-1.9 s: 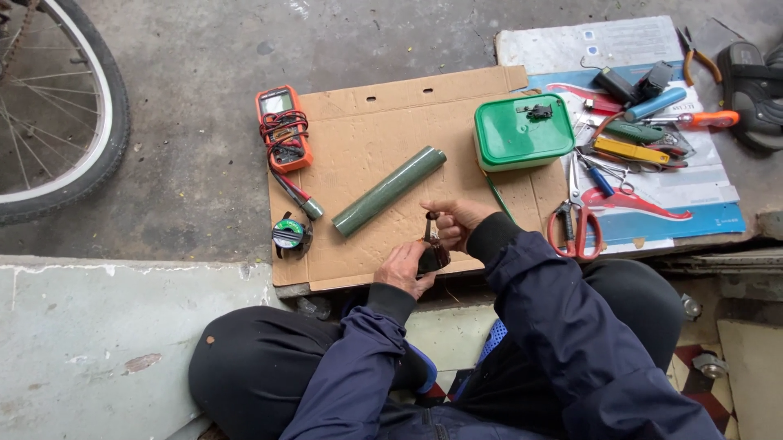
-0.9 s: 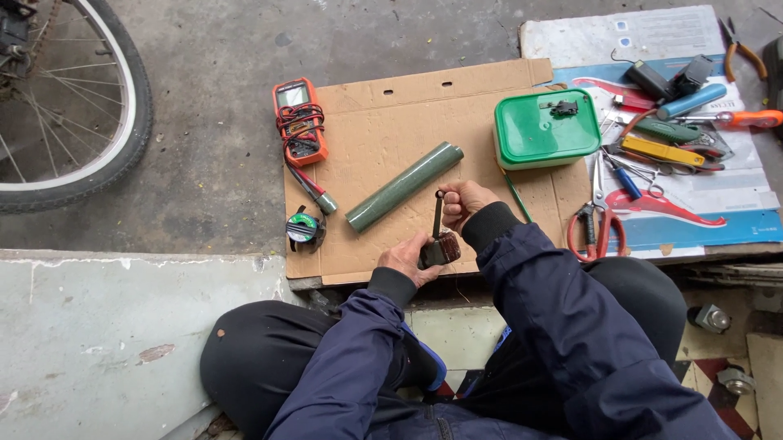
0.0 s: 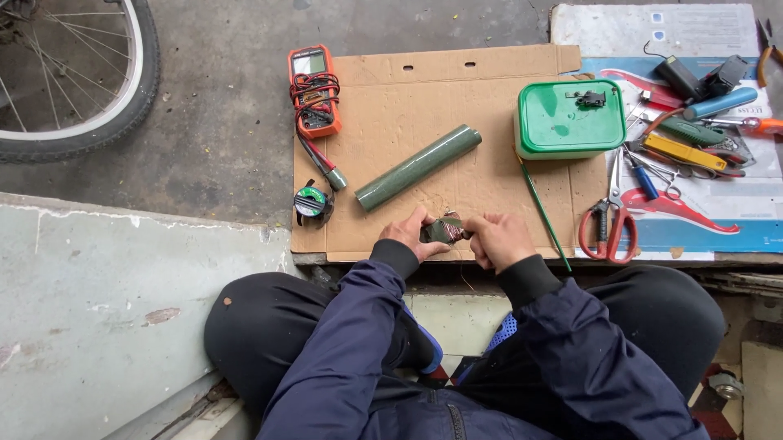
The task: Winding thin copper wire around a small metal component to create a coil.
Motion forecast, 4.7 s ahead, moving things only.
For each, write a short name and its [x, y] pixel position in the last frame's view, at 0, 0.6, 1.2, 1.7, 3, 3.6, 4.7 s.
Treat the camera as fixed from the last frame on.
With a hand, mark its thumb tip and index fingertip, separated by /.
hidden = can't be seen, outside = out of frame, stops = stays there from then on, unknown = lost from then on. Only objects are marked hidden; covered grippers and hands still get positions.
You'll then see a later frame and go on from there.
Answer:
green insulating film strip: [458, 225] [449, 233] [447, 232] [446, 230] [443, 249] hidden hidden
left hand: [446, 250]/[429, 225] [443, 245]/[432, 219] [444, 246]/[432, 219] [444, 246]/[435, 219] [445, 251]/[423, 229] [444, 253]/[418, 236] [450, 263]/[432, 242]
right hand: [470, 224]/[471, 237] [460, 256]/[464, 268] [455, 252]/[458, 265] [452, 248]/[453, 261] [452, 259]/[449, 253] [447, 250]/[446, 245] [461, 250]/[456, 249]

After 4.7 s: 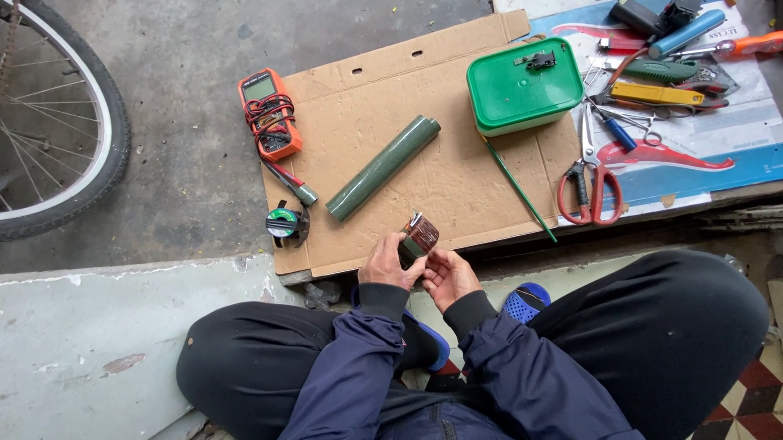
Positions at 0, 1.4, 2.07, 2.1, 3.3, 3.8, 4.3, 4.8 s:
green insulating film strip: hidden [428, 249] [425, 247] [424, 246] [411, 225] [415, 232] [415, 224] [405, 206]
left hand: [427, 262]/[405, 244] [422, 252]/[396, 236] [425, 260]/[402, 241] [425, 260]/[402, 241] [428, 260]/[410, 241] [434, 268]/[419, 247] [427, 264]/[411, 241] [417, 247]/[402, 224]
right hand: [435, 247]/[431, 247] [437, 244]/[438, 242] [438, 246]/[437, 249] [440, 247]/[439, 249] [439, 222]/[419, 238] [413, 214]/[437, 231] [415, 208]/[422, 215] [408, 180]/[413, 185]

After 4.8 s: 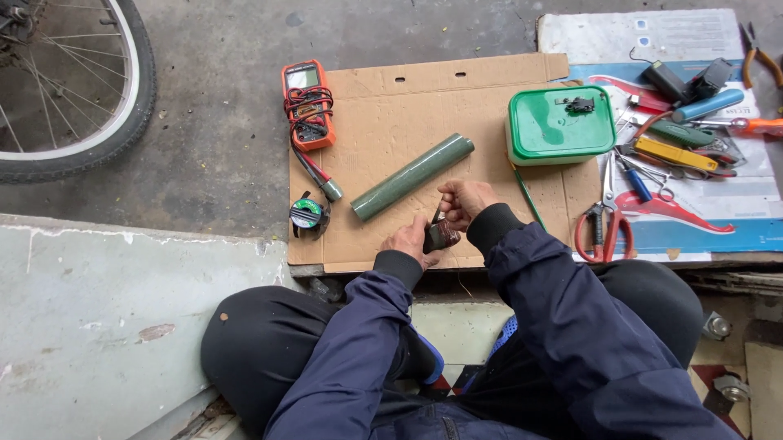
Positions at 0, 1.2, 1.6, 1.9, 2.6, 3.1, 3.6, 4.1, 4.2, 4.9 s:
green insulating film strip: [438, 214] [442, 224] [443, 224] hidden hidden hidden [439, 223] [441, 224] [442, 223] [452, 231]
left hand: [437, 255]/[425, 231] [440, 246]/[432, 216] [437, 245]/[433, 221] [436, 245]/[433, 222] [441, 246]/[429, 224] [441, 247]/[430, 222] [447, 241]/[433, 222] [445, 246]/[436, 224] stops
right hand: [444, 189]/[450, 196] [450, 232]/[451, 246] [453, 221]/[455, 236] [437, 215]/[446, 229] [441, 202]/[445, 215] [435, 207]/[437, 222] [447, 224]/[447, 238] [450, 221]/[453, 233] [451, 225]/[453, 238] [459, 245]/[456, 264]

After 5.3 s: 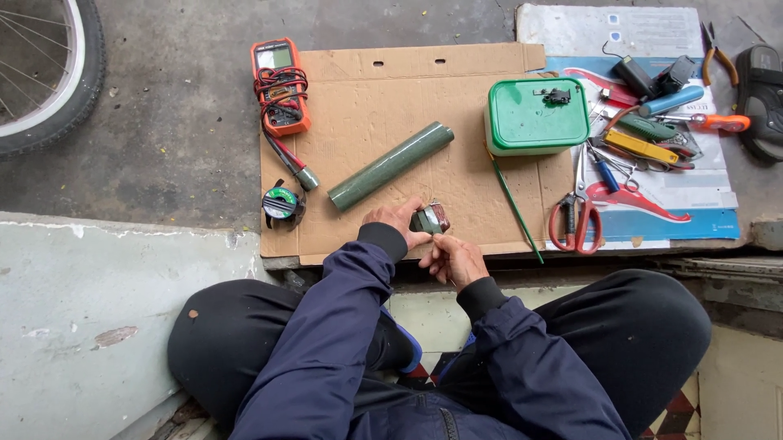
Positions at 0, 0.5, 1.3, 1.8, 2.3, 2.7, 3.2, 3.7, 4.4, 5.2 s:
small copper-wound coil component: [429, 220] [429, 222] [426, 222] [422, 222] [424, 223] [423, 226] [427, 219] [424, 218] [419, 217] [413, 215]
curled green insulating film strip: [307, 178] [307, 178] [307, 178] [307, 178] [307, 178] [307, 178] [307, 178] [318, 180] [449, 208] [439, 214]
left hand: [428, 236]/[419, 213] [429, 238]/[420, 213] [432, 238]/[414, 215] [428, 239]/[409, 216] [433, 240]/[412, 219] [432, 238]/[414, 218] [434, 234]/[415, 211] [416, 223]/[403, 205] [433, 235]/[408, 213] [426, 230]/[407, 209]
right hand: [438, 236]/[438, 254] [433, 233]/[430, 250] [428, 244]/[426, 260] [436, 241]/[440, 241] [427, 224]/[441, 232] [428, 224]/[440, 235] [446, 205]/[464, 203] [327, 188]/[322, 174] [454, 207]/[446, 207] [452, 217]/[452, 219]

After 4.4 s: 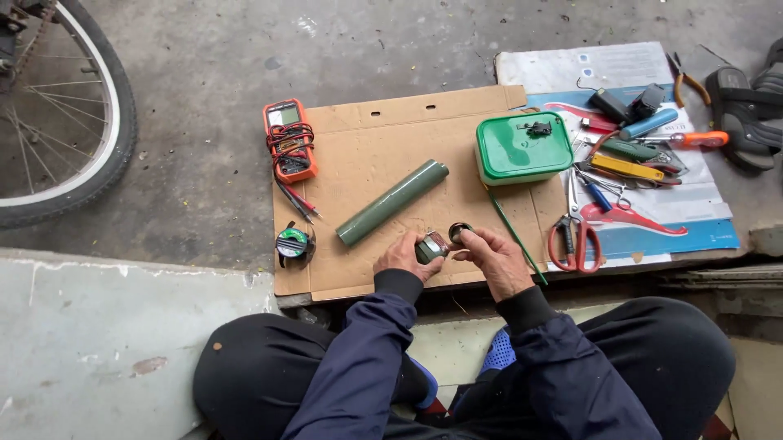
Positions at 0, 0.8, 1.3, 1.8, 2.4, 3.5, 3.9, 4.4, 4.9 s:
curled green insulating film strip: [459, 233] [450, 239] [461, 227] [451, 245] [438, 239] [442, 224] [434, 211] [413, 209] hidden
right hand: [463, 233]/[456, 233] [462, 242]/[462, 244] [475, 232]/[476, 242] [465, 244]/[470, 223] [453, 238]/[441, 233] [440, 237]/[438, 228] [441, 217]/[442, 223] [421, 232]/[428, 228] [432, 221]/[417, 217]

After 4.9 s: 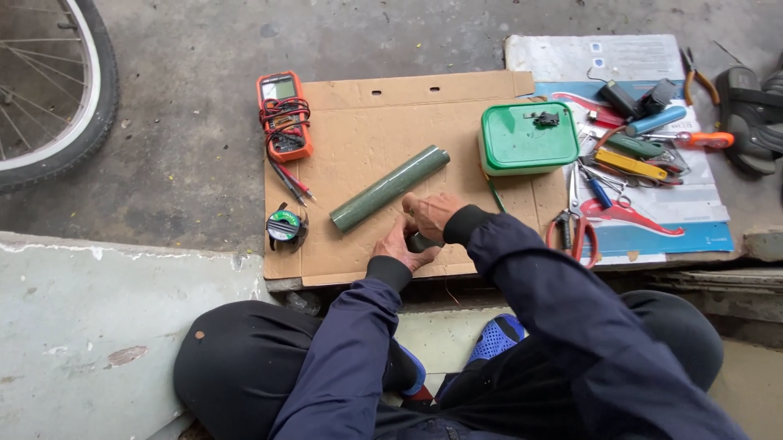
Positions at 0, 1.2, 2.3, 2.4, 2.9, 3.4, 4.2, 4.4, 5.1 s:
curled green insulating film strip: hidden [427, 217] [428, 221] [428, 218] [426, 226] [424, 232] stops
right hand: [431, 216]/[415, 211] [446, 262]/[450, 264] [458, 261]/[459, 246] [450, 266]/[449, 254] [455, 251]/[460, 239] [440, 245]/[444, 241] [444, 243]/[449, 249] [445, 245]/[451, 247] [444, 250]/[444, 256]

